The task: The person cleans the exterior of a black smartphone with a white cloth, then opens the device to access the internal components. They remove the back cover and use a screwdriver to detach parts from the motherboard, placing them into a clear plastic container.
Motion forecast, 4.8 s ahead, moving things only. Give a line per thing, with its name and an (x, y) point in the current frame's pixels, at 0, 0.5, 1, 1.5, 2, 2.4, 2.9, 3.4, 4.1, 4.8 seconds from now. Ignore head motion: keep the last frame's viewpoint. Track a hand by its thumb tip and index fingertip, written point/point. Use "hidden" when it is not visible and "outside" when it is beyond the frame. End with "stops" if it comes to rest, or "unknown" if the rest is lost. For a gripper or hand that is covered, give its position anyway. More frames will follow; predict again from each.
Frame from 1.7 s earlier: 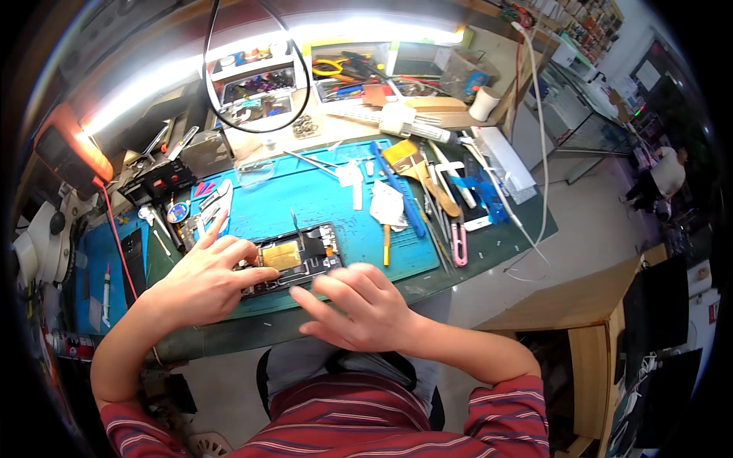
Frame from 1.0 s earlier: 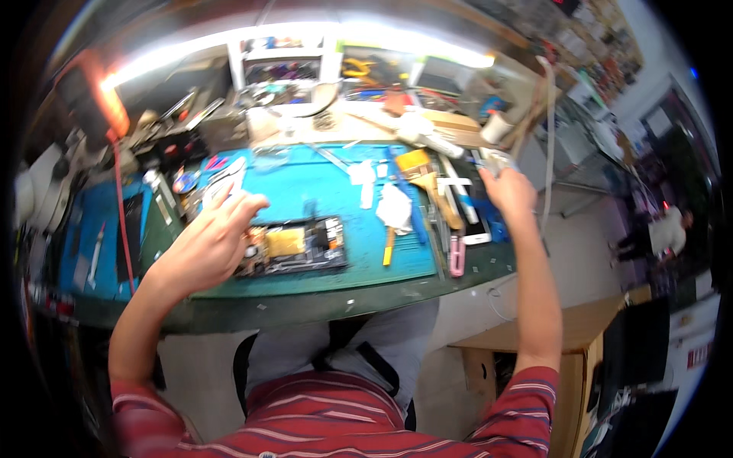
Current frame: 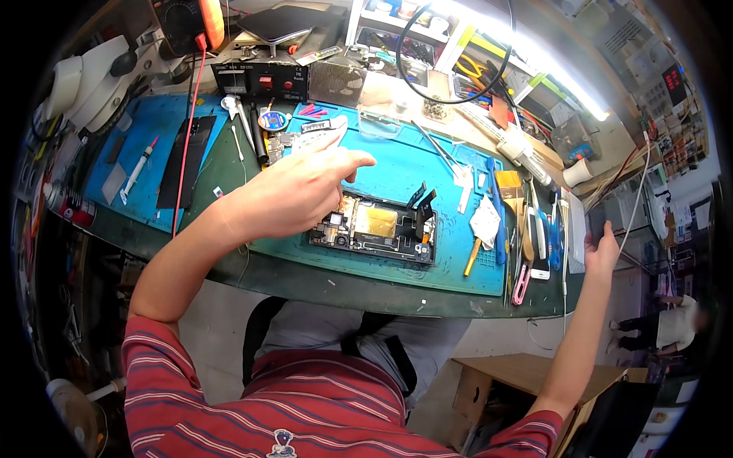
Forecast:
flat black phone battery: (596, 223) (528, 276) (474, 278) (499, 272) (394, 339) (506, 263) (499, 258) stops
clear plastic container with hinged lid: hidden hidden hidden hidden hidden hidden (61, 172) (61, 172) (46, 175) (142, 276)
left hand: (332, 187)/(367, 164) (344, 194)/(371, 162) (154, 293)/(276, 145) (322, 301)/(368, 258) (369, 345)/(371, 327) (307, 297)/(324, 231) (304, 289)/(406, 256) (56, 211)/(39, 222) (52, 191)/(36, 194) (150, 341)/(97, 250)
right hand: (606, 218)/(600, 216) (542, 253)/(528, 249) (485, 281)/(493, 253) (509, 275)/(526, 255) (394, 354)/(412, 332) (519, 269)/(523, 260) (363, 420)/(404, 386) (335, 317)/(358, 277) (342, 302)/(351, 280) (323, 296)/(311, 260)

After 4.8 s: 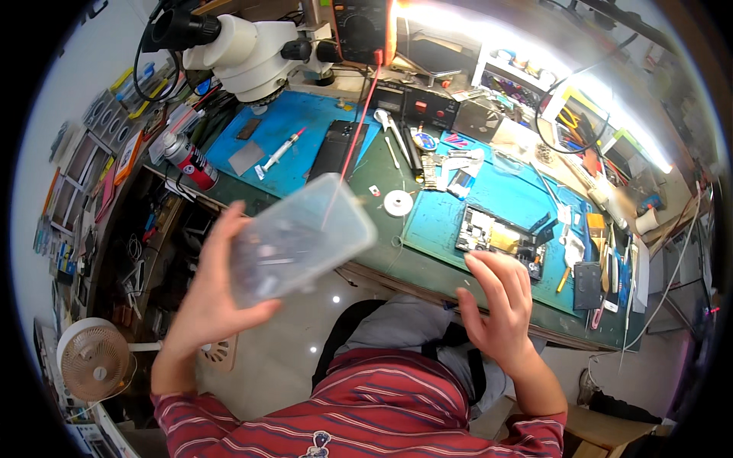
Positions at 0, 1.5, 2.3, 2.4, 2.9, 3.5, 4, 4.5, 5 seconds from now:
clear plastic container with hinged lid: (300, 242) (403, 210) (394, 200) stops
small square camera module: hidden (370, 208) (369, 207) (369, 207) (368, 207) (381, 219) (402, 227) (438, 239) (487, 226)
left hand: (273, 306)/(238, 207) (387, 267)/(346, 187) (368, 222)/(374, 207) (365, 220)/(372, 205) (356, 209)/(362, 202) (361, 217)/(367, 210) (393, 238)/(395, 219) (427, 253)/(432, 225) (452, 277)/(464, 253)
right hand: (462, 291)/(471, 256) (439, 134)/(451, 118) (444, 184)/(445, 152) (438, 186)/(439, 155) (411, 200)/(412, 174) (393, 229)/(388, 213) (411, 240)/(417, 230) (453, 238)/(449, 239) (496, 222)/(500, 223)

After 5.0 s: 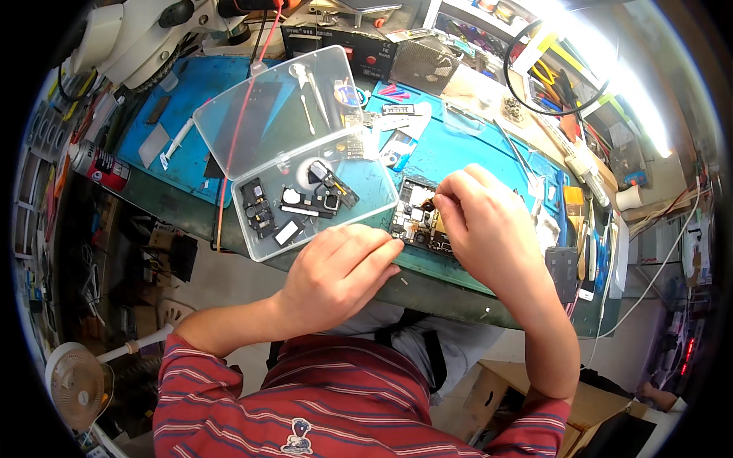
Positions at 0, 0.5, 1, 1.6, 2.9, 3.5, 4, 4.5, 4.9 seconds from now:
small square camera module: (431, 205) (417, 237) (416, 273) (417, 240) (416, 230) (416, 216) (418, 221) stops
left hand: (386, 269)/(399, 243) (408, 263)/(405, 222) (403, 274)/(418, 264) (392, 263)/(401, 237) (392, 271)/(403, 239) (392, 271)/(404, 234) (394, 276)/(411, 235) stops
right hand: (443, 199)/(449, 200) (431, 235)/(429, 237) (424, 287)/(429, 276) (430, 235)/(434, 227) (427, 231)/(431, 224) (434, 242)/(437, 227) (424, 260)/(423, 235) stops

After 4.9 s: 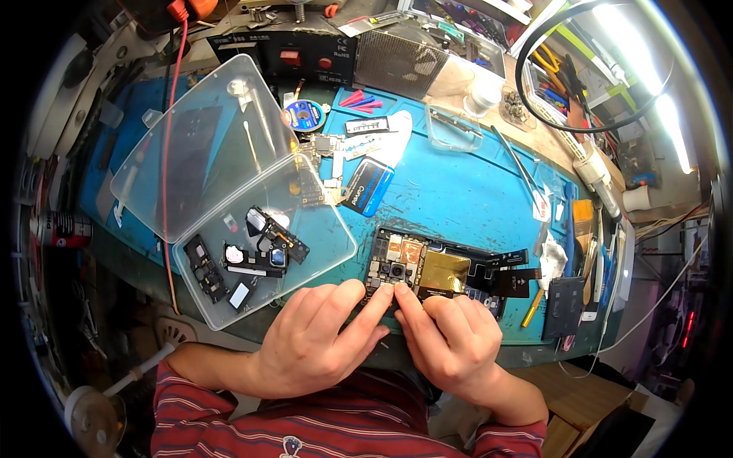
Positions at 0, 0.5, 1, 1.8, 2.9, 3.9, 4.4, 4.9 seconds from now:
left hand: (372, 331)/(387, 291) (370, 331)/(388, 291) (371, 331)/(386, 289) (369, 330)/(388, 289) (363, 325)/(387, 286) (350, 323)/(384, 284) (352, 327)/(387, 293) (349, 318)/(373, 299)
right hand: (408, 310)/(405, 285) (408, 311)/(405, 284) (409, 312)/(405, 285) (417, 315)/(407, 286) (416, 319)/(405, 283) (418, 318)/(404, 283) (415, 323)/(425, 279) (433, 308)/(437, 214)

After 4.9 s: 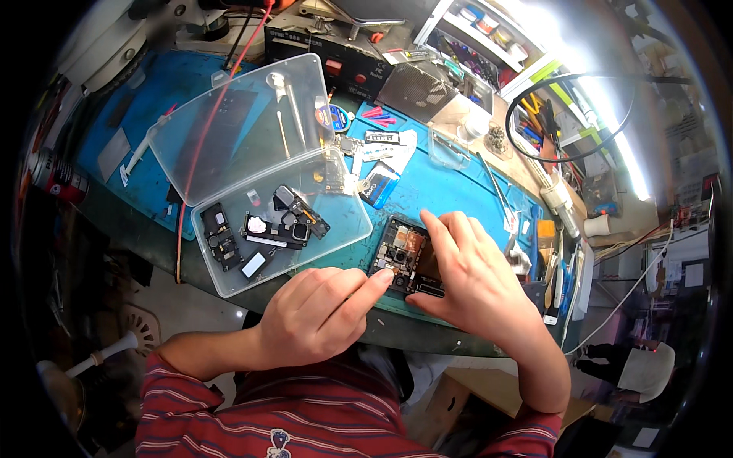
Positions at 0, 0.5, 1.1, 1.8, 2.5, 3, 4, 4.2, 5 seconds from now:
opened black smartphone: (426, 261) (444, 271) (476, 361) (480, 365) (438, 276) (442, 273) (437, 283) stops
left hand: (349, 296)/(382, 272) (350, 292)/(379, 264) (443, 321)/(466, 276) (434, 307)/(444, 290) (354, 301)/(367, 274) (357, 296)/(376, 251) (363, 312)/(386, 276) (350, 342)/(367, 329) (224, 385)/(374, 342)
right hand: (419, 295)/(430, 215) (433, 316)/(431, 216) (536, 353)/(444, 322) (529, 367)/(419, 320) (427, 299)/(423, 222) (424, 302)/(431, 226) (426, 301)/(440, 217) (427, 302)/(437, 215) (340, 407)/(349, 369)

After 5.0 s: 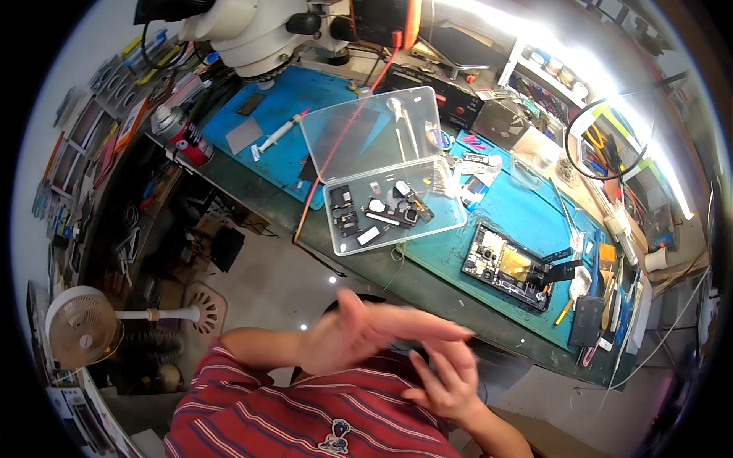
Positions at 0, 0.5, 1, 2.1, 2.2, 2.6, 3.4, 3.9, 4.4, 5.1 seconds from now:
black bracket with white round patch: (391, 214) (391, 214) (392, 216) (385, 170) (390, 175) (399, 179) (438, 199) (439, 201) (440, 193) (440, 193)
black motherboard cover plate: (344, 212) (344, 212) (344, 212) (344, 212) (344, 212) (344, 212) (346, 222) (344, 216) (391, 230) (452, 318)
left hand: (342, 286)/(458, 301) (343, 216)/(350, 196) (373, 212)/(382, 194) (372, 182)/(375, 172) (370, 182)/(375, 171) (370, 183)/(378, 167) (342, 205)/(355, 195) (328, 205)/(339, 192) (363, 220)/(379, 214) (445, 310)/(457, 292)
right hand: (400, 391)/(420, 356) (519, 349)/(537, 337) (518, 337)/(530, 321) (499, 299)/(500, 279) (483, 272)/(486, 251) (418, 190)/(423, 170) (454, 177)/(454, 168) (441, 174)/(442, 170) (399, 243)/(401, 208) (442, 349)/(455, 328)

